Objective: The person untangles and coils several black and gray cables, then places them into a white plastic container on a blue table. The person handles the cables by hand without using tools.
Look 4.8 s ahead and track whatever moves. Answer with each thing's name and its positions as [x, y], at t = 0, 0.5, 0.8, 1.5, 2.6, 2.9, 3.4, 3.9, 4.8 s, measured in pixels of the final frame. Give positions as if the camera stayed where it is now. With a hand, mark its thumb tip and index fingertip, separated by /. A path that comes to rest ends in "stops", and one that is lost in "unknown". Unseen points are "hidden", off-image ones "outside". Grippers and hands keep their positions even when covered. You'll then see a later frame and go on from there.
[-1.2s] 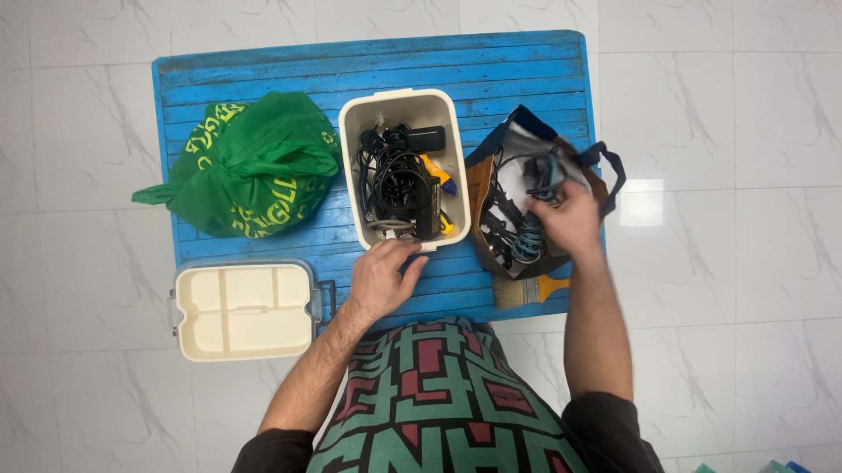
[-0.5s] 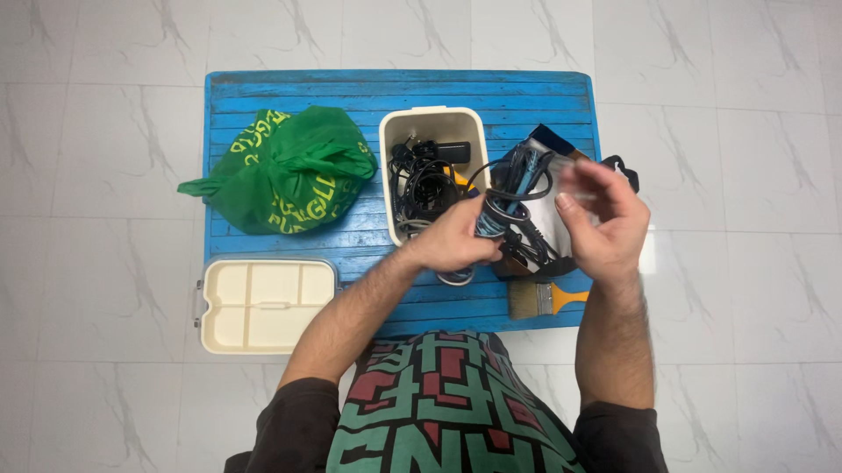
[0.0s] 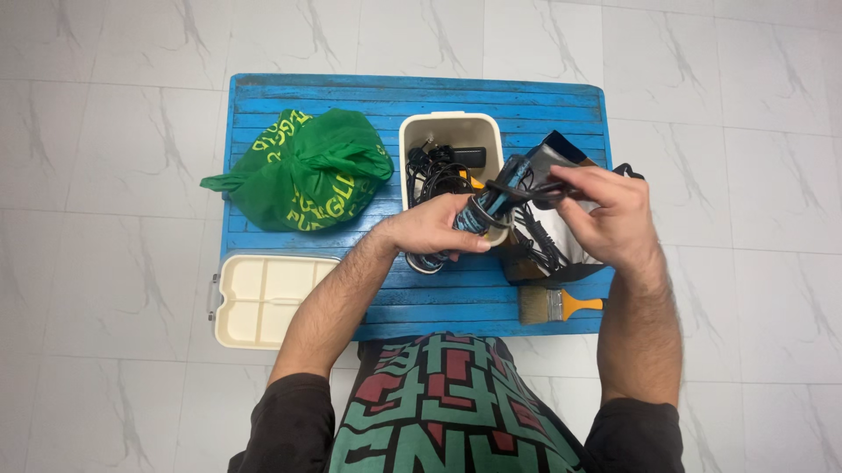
blue and black cable bundle: [479, 213] [458, 171] [468, 116] [471, 140] [456, 178] [448, 170] [444, 158] [444, 168] [455, 165]
brown tote bag with silver lining: [559, 214] [559, 214] [559, 214] [559, 214] [559, 214] [559, 214] [559, 214] [559, 214] [530, 239]
left hand: [486, 245]/[494, 225] [479, 176]/[488, 156] [493, 174]/[489, 107] [482, 172]/[459, 132] [426, 185]/[426, 161] [419, 168]/[426, 154] [461, 173]/[461, 148] [486, 186]/[487, 152] [483, 145]/[457, 126]
right hand: [561, 192]/[553, 167] [529, 206]/[532, 160] [489, 195]/[485, 140] [528, 144]/[516, 141] [489, 135]/[493, 126] [455, 157]/[463, 146] [509, 157]/[510, 159] [500, 191]/[499, 182] [509, 241]/[523, 209]

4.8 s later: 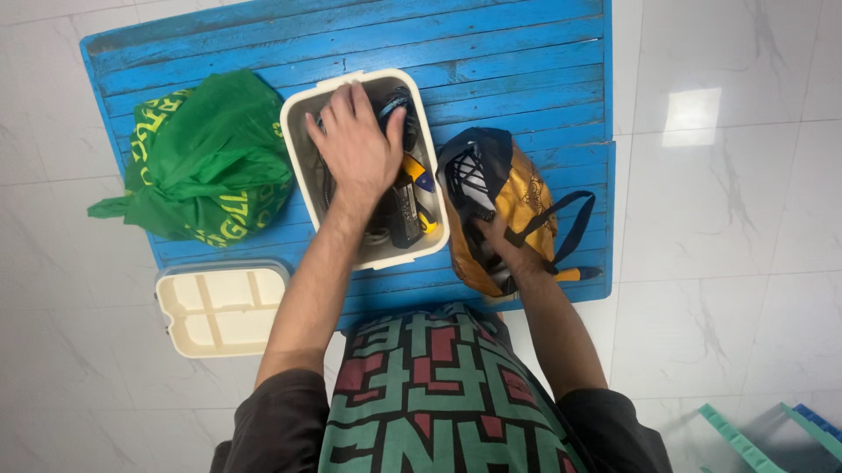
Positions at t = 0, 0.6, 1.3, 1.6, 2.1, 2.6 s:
blue and black cable bundle: [384, 116] [346, 124] stops
coiled black cable: [470, 175] [469, 202] [482, 239] [503, 283] [426, 375] [367, 349]
brown tote bag with silver lining: [500, 210] [499, 219] [494, 238] [496, 252] [452, 309] [452, 309]
left hand: [402, 110]/[357, 81] [439, 307]/[435, 303] [442, 328]/[431, 320] [435, 330]/[428, 309] [393, 402]/[413, 358] [345, 394]/[354, 372]
right hand: [471, 215]/[490, 169] [479, 226]/[498, 196] [476, 296]/[476, 255] [536, 305]/[559, 269] [464, 380]/[458, 346] [387, 347]/[395, 327]

